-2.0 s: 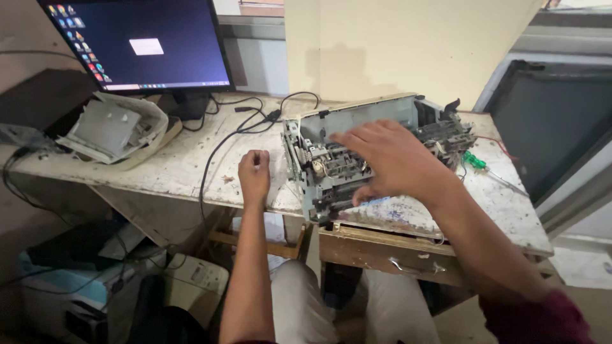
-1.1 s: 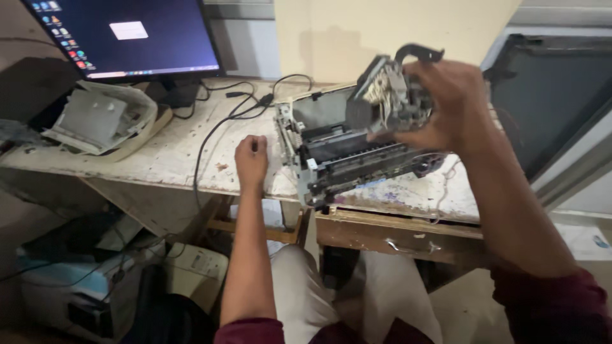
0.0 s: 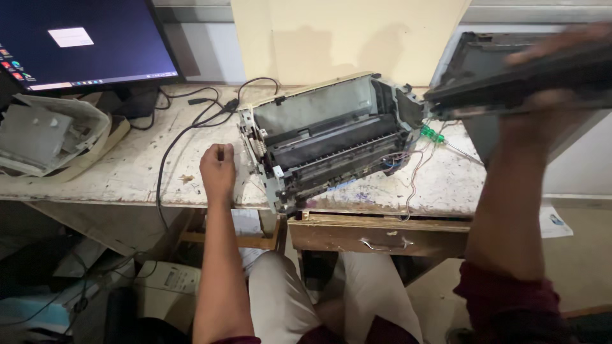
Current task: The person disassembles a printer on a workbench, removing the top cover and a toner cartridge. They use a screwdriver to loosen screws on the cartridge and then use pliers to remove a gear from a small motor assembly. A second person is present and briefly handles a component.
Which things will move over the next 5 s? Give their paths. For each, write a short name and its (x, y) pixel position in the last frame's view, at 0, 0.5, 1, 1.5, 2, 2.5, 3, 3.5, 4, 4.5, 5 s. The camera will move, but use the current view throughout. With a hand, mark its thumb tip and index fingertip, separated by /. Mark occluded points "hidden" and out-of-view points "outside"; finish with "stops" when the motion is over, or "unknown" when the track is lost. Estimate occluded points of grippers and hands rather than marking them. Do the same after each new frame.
black fuser unit with yellow label: (531, 81) (471, 39) (542, 72) (576, 80) (359, 138) (356, 135) (356, 134) (353, 127) (352, 122) (350, 122) (345, 122)
left hand: (229, 146)/(229, 156) (229, 146)/(229, 154) (229, 145)/(229, 152) (198, 156)/(201, 156) (363, 154)/(351, 131) (395, 137)/(365, 107) (393, 134)/(363, 106) (393, 134)/(365, 107) (388, 130)/(367, 107) (383, 128)/(359, 104) (379, 131)/(357, 108)
right hand: (541, 89)/(556, 50) (415, 66)/(502, 26) outside (595, 78)/(607, 27) (346, 195)/(335, 116) (449, 114)/(440, 111) (428, 118)/(425, 109) (432, 115)/(432, 107) (450, 105)/(447, 101) (450, 107)/(448, 109) (454, 101)/(450, 106)

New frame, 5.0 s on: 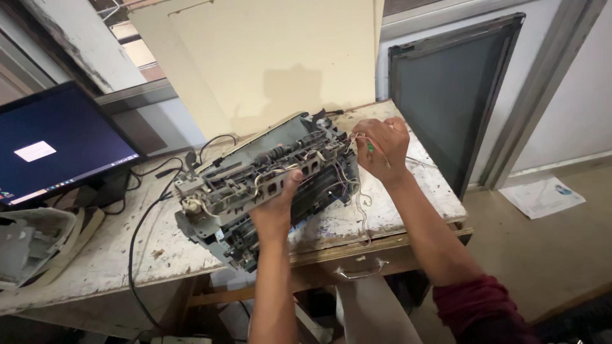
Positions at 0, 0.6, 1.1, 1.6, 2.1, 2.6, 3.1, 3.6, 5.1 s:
black fuser unit with yellow label: (263, 175) (249, 178) (181, 242) (244, 233) (274, 274) (206, 313) outside outside (247, 200)
open printer chassis: (273, 189) (273, 189) (273, 189) (273, 189) (273, 189) (273, 189) (267, 187) (242, 170) (222, 147)
left hand: (299, 173)/(275, 157) (274, 176)/(252, 160) (222, 221)/(188, 200) (280, 229)/(249, 205) (305, 276)/(282, 247) (232, 311)/(206, 286) outside outside (253, 209)/(241, 181)
right hand: (358, 129)/(356, 135) (364, 148)/(378, 131) (360, 142)/(369, 131) (331, 163)/(342, 139) (340, 150)/(344, 140) (341, 150)/(338, 149) (293, 223)/(282, 199) (263, 201)/(240, 175) (326, 127)/(330, 124)

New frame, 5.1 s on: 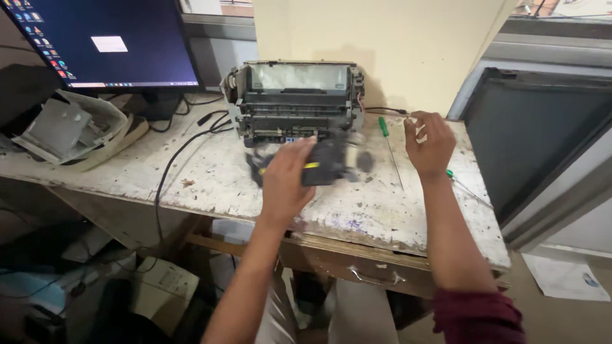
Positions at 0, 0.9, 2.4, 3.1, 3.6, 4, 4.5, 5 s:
left hand: (309, 176)/(311, 143) (321, 174)/(320, 151) (329, 174)/(316, 149) (329, 174)/(314, 149) (329, 176)/(315, 151) (330, 174)/(316, 149) (331, 173)/(316, 150) (320, 163)/(314, 158)
right hand: (407, 120)/(412, 118) (359, 158)/(370, 154) (376, 164)/(374, 158) (376, 157)/(376, 167) (378, 159)/(377, 165) (382, 164)/(376, 158) (376, 153)/(382, 171) (409, 160)/(420, 148)

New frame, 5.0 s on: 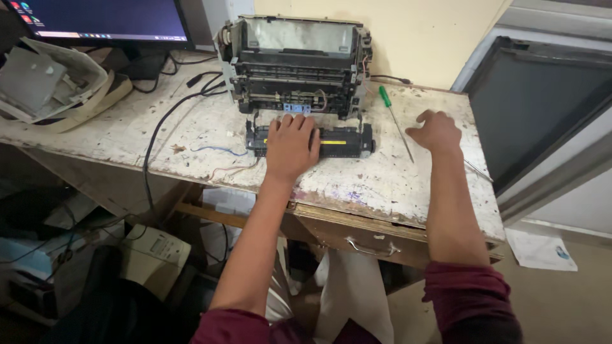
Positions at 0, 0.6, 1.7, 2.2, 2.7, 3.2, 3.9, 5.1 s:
left hand: (317, 133)/(311, 127) (322, 137)/(312, 128) (309, 125)/(289, 106) (311, 126)/(292, 113) (309, 125)/(297, 127) (307, 122)/(297, 129) stops
right hand: (408, 133)/(420, 121) (404, 107)/(400, 106) (354, 147)/(348, 117) (352, 146)/(348, 107) (360, 148)/(354, 118) (377, 150)/(375, 138) (377, 148)/(376, 143) (376, 146)/(372, 136)

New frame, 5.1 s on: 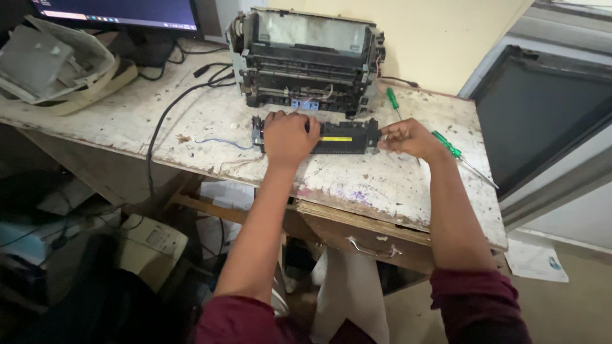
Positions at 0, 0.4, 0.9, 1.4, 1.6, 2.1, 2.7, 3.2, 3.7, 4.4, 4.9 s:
black fuser unit with yellow label: (318, 136) (321, 135) (315, 137) (316, 135) (316, 140) (227, 179) (45, 276) (37, 275) (23, 297) (42, 289) outside
left hand: (314, 119)/(304, 128) (316, 124)/(311, 106) (350, 156)/(343, 124) (351, 172)/(346, 171) (330, 164)/(342, 165) (250, 183)/(237, 173) (28, 292)/(57, 269) (4, 303)/(47, 269) outside/(47, 287) (2, 323)/(52, 277) (28, 315)/(61, 265)
right hand: (384, 146)/(379, 136) (384, 150)/(380, 135) (387, 120)/(393, 115) (357, 158)/(365, 123) (355, 165)/(362, 122) (356, 149)/(349, 132) unknown

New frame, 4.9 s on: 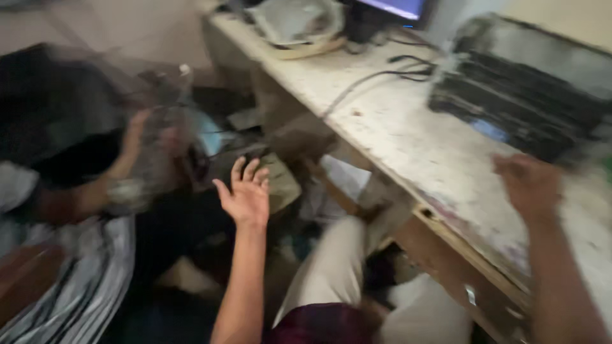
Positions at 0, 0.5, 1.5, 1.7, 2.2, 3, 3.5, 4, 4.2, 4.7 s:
left hand: (217, 180)/(245, 159) (443, 113)/(439, 102) (446, 139)/(446, 128) (445, 137)/(445, 129) (442, 137)/(445, 126) (443, 135)/(447, 125) stops
right hand: (500, 163)/(499, 169) (512, 152)/(520, 163) (566, 316)/(503, 304) outside outside (589, 337)/(516, 307) (549, 181)/(497, 152) (556, 162)/(568, 172) (544, 166)/(560, 167) (592, 150)/(609, 136)

